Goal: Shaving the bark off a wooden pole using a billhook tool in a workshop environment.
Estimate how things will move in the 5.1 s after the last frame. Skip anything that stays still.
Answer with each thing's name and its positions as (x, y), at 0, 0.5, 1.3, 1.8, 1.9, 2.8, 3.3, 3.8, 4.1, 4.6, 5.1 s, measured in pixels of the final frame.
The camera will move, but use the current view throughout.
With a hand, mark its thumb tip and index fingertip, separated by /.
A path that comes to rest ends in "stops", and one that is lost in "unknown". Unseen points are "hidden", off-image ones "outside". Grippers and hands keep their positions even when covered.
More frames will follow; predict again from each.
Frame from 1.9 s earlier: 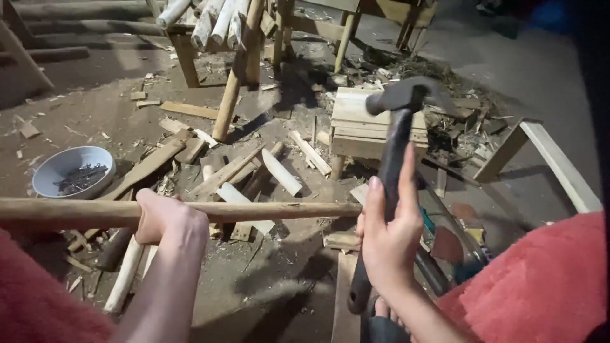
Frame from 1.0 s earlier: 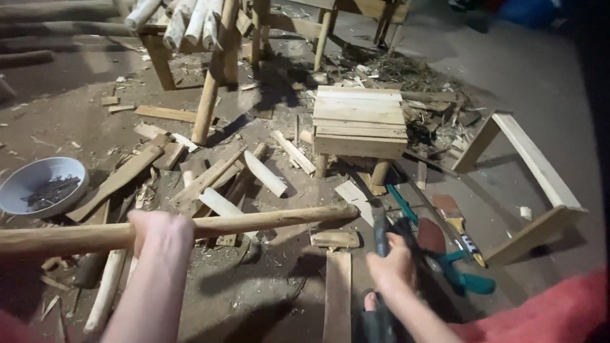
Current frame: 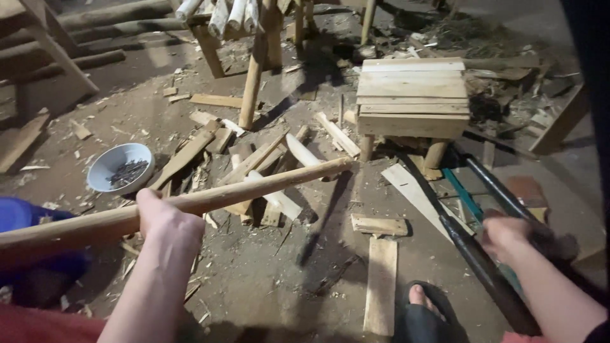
long wooden pole: (172, 207) (143, 220) (149, 202) (179, 151) (175, 138) (120, 112) (105, 105) (127, 78) (122, 72) (118, 83) (88, 98)
curved billhook with dark handle: (457, 233) (444, 229) (450, 209) (475, 122) hidden (253, 197) (240, 180) (245, 178) (242, 174) (234, 183) (213, 192)
left hand: (126, 201)/(141, 196) (109, 214)/(123, 209) (129, 183)/(144, 183) (155, 126)/(173, 136) (149, 112)/(162, 131) (91, 104)/(126, 105) (94, 90)/(92, 97) (100, 54)/(92, 44) (92, 49)/(90, 46) (97, 71)/(82, 58) (79, 79)/(69, 88)
right hand: (502, 222)/(489, 230) (471, 242)/(461, 248) unknown

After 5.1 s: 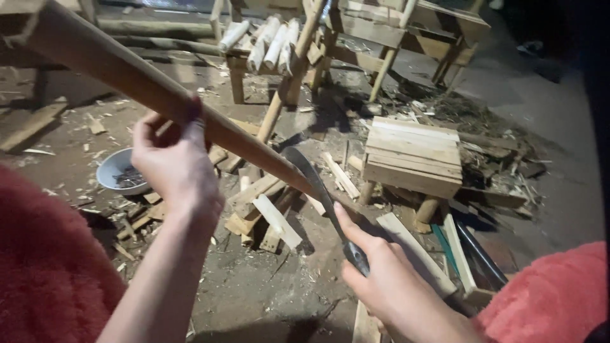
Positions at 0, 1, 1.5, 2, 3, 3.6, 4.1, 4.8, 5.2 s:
long wooden pole: (195, 116) (243, 97) (235, 101) (225, 97) (221, 103) (235, 98) (235, 93) (246, 82) (252, 80)
curved billhook with dark handle: (331, 210) (330, 185) (344, 203) (331, 194) (322, 194) (361, 216) (348, 202) (351, 189) (357, 192)
left hand: (197, 102)/(182, 106) (237, 93)/(230, 80) (226, 95)/(226, 83) (206, 90)/(207, 80) (209, 85)/(187, 71) (219, 79)/(205, 60) (221, 82)/(212, 57) (237, 76)/(229, 60) (247, 77)/(235, 68)
right hand: (348, 267)/(336, 203) (353, 253)/(344, 177) (359, 253)/(350, 199) (350, 249)/(339, 190) (347, 257)/(336, 192) (377, 260)/(366, 212) (361, 254)/(355, 198) (366, 251)/(359, 187) (375, 255)/(363, 190)

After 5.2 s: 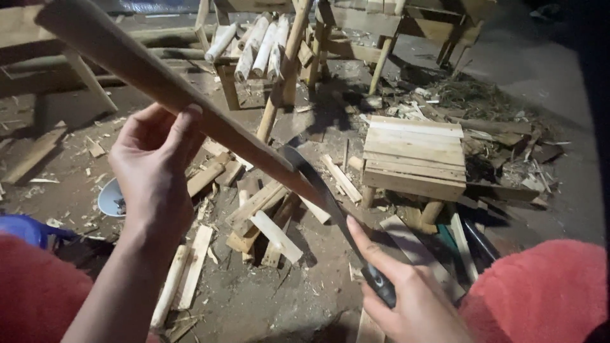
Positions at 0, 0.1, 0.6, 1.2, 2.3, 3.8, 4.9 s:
long wooden pole: (200, 114) (203, 110) (217, 104) (217, 108) (213, 97) (212, 95) (210, 106)
curved billhook with dark handle: (341, 221) (329, 212) (331, 208) (356, 226) (322, 193) (327, 195) (341, 214)
left hand: (190, 115)/(180, 103) (193, 115)/(181, 101) (212, 108)/(198, 89) (208, 110)/(182, 86) (203, 103)/(185, 86) (202, 103)/(185, 86) (195, 109)/(183, 91)
right hand: (365, 294)/(347, 219) (359, 289)/(342, 213) (366, 294)/(348, 205) (384, 296)/(364, 224) (363, 281)/(340, 187) (367, 287)/(343, 188) (377, 293)/(355, 216)

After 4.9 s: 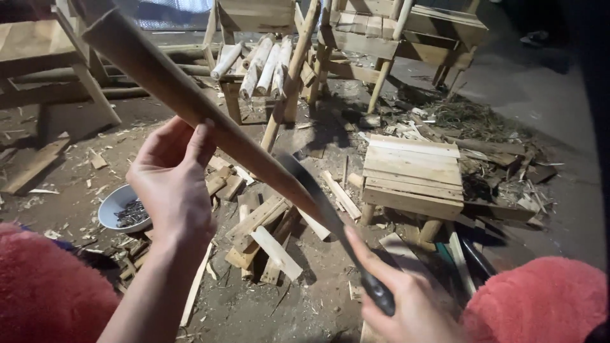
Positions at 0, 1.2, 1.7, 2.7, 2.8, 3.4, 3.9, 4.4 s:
curved billhook with dark handle: (338, 229) (317, 223) (325, 225) (323, 232) (343, 245) (358, 254) (354, 257) (356, 259)
left hand: (204, 129)/(193, 112) (195, 126)/(181, 125) (201, 132)/(188, 125) (205, 128)/(195, 113) (202, 129)/(192, 113) (210, 129)/(200, 111) (207, 133)/(195, 115) (201, 133)/(196, 117)
right hand: (372, 307)/(352, 231) (352, 309)/(334, 226) (358, 311)/(337, 225) (355, 310)/(338, 230) (368, 313)/(349, 242) (384, 319)/(364, 249) (377, 329)/(361, 257) (381, 330)/(366, 260)

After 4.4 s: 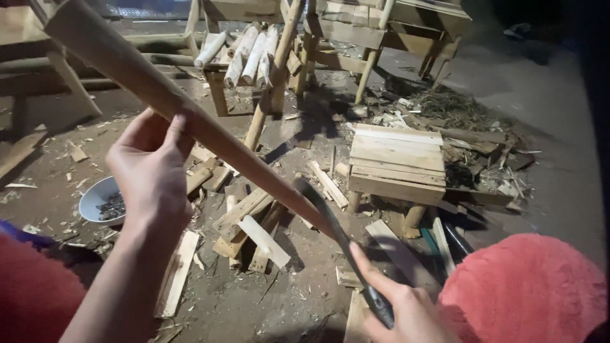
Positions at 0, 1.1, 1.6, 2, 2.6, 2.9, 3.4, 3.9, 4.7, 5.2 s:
long wooden pole: (195, 124) (190, 122) (186, 120) (189, 117) (198, 115) (183, 127) (186, 127) (194, 123) (204, 155) (187, 195)
curved billhook with dark handle: (345, 246) (315, 222) (308, 213) (301, 209) (289, 195) (315, 224) (334, 235) (339, 239) (359, 244) (456, 231)
left hand: (182, 119)/(177, 103) (174, 116)/(176, 95) (175, 118)/(170, 98) (174, 116)/(171, 107) (182, 123)/(178, 107) (161, 124)/(159, 110) (165, 121)/(160, 110) (175, 117)/(172, 103) (231, 150)/(188, 133) (158, 183)/(168, 195)
right hand: (371, 315)/(355, 247) (351, 304)/(331, 221) (349, 296)/(324, 216) (340, 283)/(318, 206) (331, 276)/(309, 192) (349, 289)/(323, 217) (364, 300)/(340, 230) (366, 305)/(343, 235) (379, 307)/(367, 243) (462, 276)/(425, 247)

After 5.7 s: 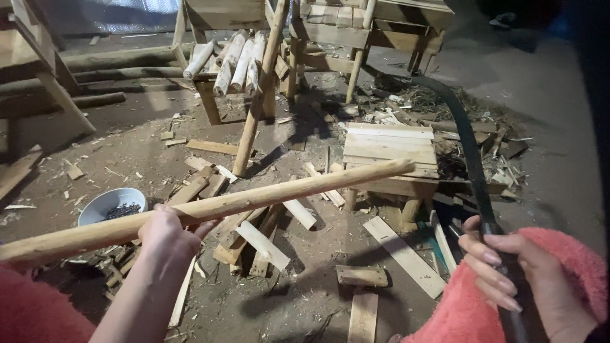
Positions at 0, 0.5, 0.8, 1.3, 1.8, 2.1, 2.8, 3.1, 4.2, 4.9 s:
long wooden pole: (205, 210) (281, 202) (320, 214) (308, 211) (246, 207) (188, 204) (187, 199) (188, 205) (212, 206) (229, 210)
curved billhook with dark handle: (486, 212) (517, 202) (518, 227) (475, 218) (413, 214) (446, 219) (369, 232) (352, 248) (413, 210) (380, 227)
left hand: (149, 199)/(162, 212) (169, 204)/(179, 210) (185, 208)/(193, 211) (199, 205)/(203, 203) (194, 197)/(195, 191) (152, 179)/(161, 187) (139, 177)/(144, 193) (165, 182)/(165, 192) (206, 184)/(214, 195) (213, 188)/(219, 201)
right hand: (494, 242)/(469, 228) (496, 227)/(473, 217) (488, 222)/(469, 216) (458, 213)/(443, 211) (425, 232)/(414, 233) (441, 231)/(425, 234) (381, 262)/(374, 256) (361, 262)/(360, 278) (405, 223)/(403, 242) (408, 230)/(405, 244)

